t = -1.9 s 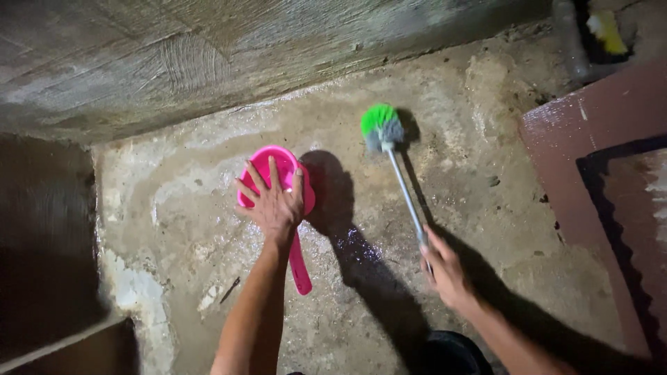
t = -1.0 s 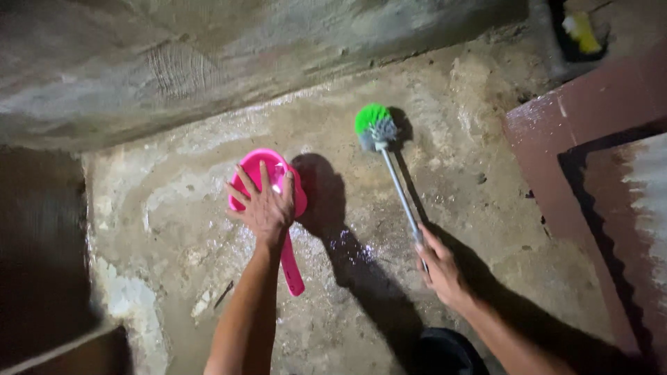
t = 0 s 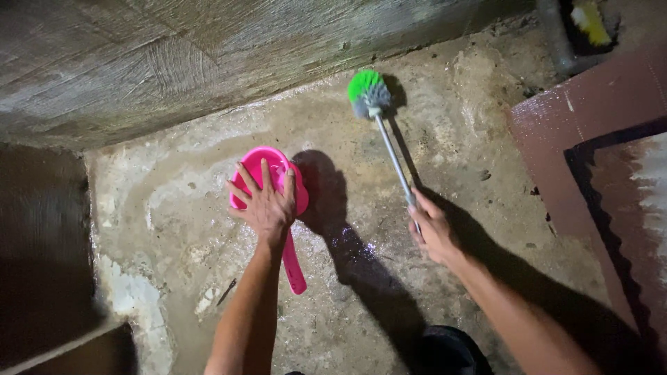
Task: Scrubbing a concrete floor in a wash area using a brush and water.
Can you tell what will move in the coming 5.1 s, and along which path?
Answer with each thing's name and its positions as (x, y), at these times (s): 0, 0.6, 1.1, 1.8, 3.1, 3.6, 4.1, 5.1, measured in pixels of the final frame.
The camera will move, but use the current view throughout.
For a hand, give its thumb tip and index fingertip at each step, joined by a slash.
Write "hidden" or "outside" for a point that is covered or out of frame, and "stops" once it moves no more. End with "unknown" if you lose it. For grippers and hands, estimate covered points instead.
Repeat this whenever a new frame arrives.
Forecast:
green and grey long-handled brush: (391, 149) (390, 149) (396, 163) (397, 140) (387, 155) (376, 153) (376, 163) (383, 202)
right hand: (413, 211)/(416, 190) (410, 209)/(413, 190) (417, 222)/(418, 200) (420, 204)/(422, 184) (415, 214)/(415, 195) (404, 213)/(404, 196) (404, 222)/(404, 204) (409, 259)/(409, 238)

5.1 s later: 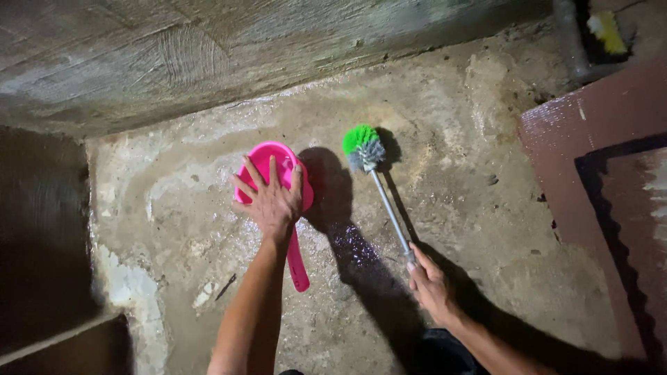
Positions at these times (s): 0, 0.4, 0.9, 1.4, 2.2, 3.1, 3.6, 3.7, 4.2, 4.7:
green and grey long-handled brush: (388, 204) (392, 166) (390, 149) (381, 155) (381, 191) (378, 170) (394, 189) (391, 162) (401, 186) (406, 199)
right hand: (411, 262)/(412, 242) (414, 226)/(415, 207) (411, 213)/(413, 195) (404, 214)/(405, 197) (405, 252)/(406, 233) (402, 229)/(404, 207) (419, 249)/(421, 226) (415, 222)/(416, 200) (423, 248)/(422, 225) (427, 259)/(426, 238)

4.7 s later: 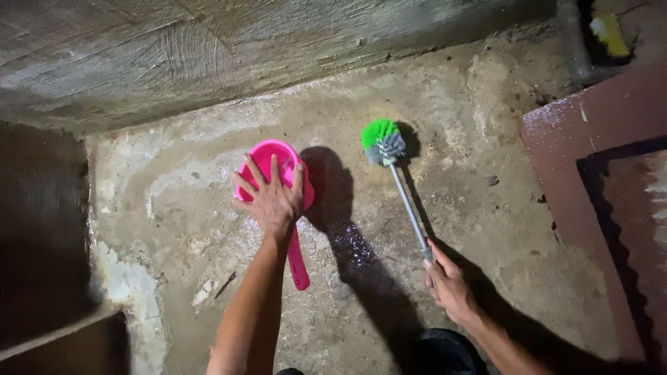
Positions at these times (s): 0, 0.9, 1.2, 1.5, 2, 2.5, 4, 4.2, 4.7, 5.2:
green and grey long-handled brush: (406, 199) (395, 161) (400, 193) (395, 162) (392, 151) (390, 165) (407, 191) (407, 192) (417, 190) (404, 182)
left hand: (301, 167)/(272, 154) (298, 167)/(272, 159) (298, 166)/(273, 158) (299, 164)/(274, 157) (299, 166)/(274, 158) (298, 165)/(274, 158) (302, 165)/(266, 150) (306, 182)/(255, 163) (293, 203)/(288, 201) (295, 203)/(280, 190)
right hand: (427, 259)/(426, 237) (418, 224)/(419, 204) (422, 254)/(423, 233) (418, 225)/(418, 204) (413, 214)/(413, 194) (415, 226)/(417, 206) (430, 251)/(431, 231) (433, 251)/(434, 230) (437, 252)/(439, 231) (430, 240)/(430, 215)

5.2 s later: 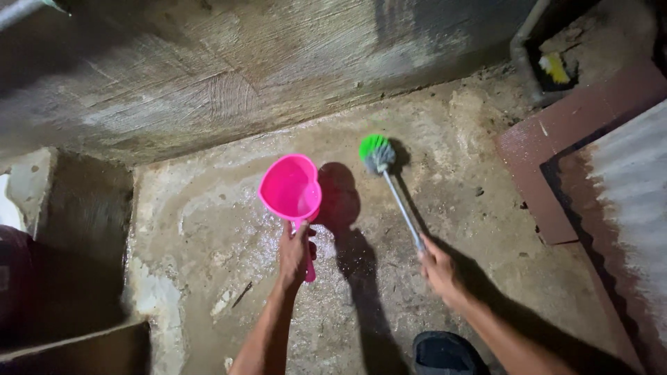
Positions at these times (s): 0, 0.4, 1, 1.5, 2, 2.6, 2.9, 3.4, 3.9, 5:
green and grey long-handled brush: (400, 201) (396, 188) (396, 204) (387, 176) (377, 175) (371, 170) (378, 209) (363, 164) (361, 187) (343, 171)
pink plastic water dipper: (293, 200) (304, 179) (296, 199) (283, 214) (285, 210) (284, 210) (285, 214) (289, 212) (291, 195) (291, 203)
left hand: (305, 219)/(293, 210) (293, 193)/(319, 210) (305, 219)/(298, 215) (293, 236)/(281, 231) (296, 232)/(276, 229) (302, 231)/(275, 225) (299, 236)/(273, 228) (290, 243)/(257, 203) (320, 193)/(280, 165) (321, 197)/(286, 163)
right hand: (425, 252)/(425, 230) (418, 240)/(420, 220) (424, 252)/(423, 230) (408, 225)/(409, 209) (399, 222)/(401, 206) (391, 211)/(394, 196) (401, 255)/(400, 237) (385, 199)/(387, 184) (380, 229)/(377, 213) (364, 211)/(363, 194)

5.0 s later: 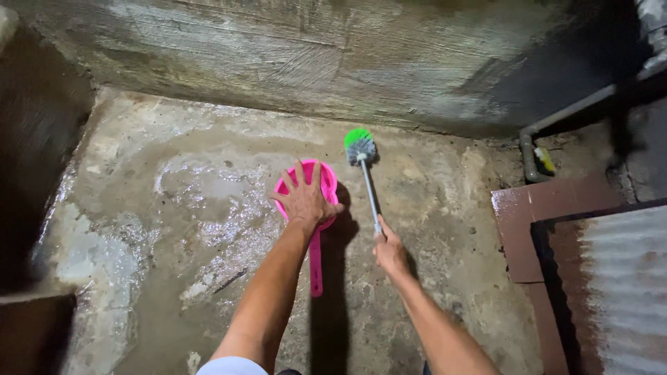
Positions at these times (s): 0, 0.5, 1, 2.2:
green and grey long-handled brush: (370, 190) (378, 201) (405, 223) (406, 217)
left hand: (346, 209)/(318, 162) (347, 208)/(313, 161) (351, 208)/(319, 165) (349, 192)/(327, 168)
right hand: (381, 236)/(381, 218) (390, 246)/(389, 230) (416, 270)/(420, 253) (415, 268)/(421, 249)

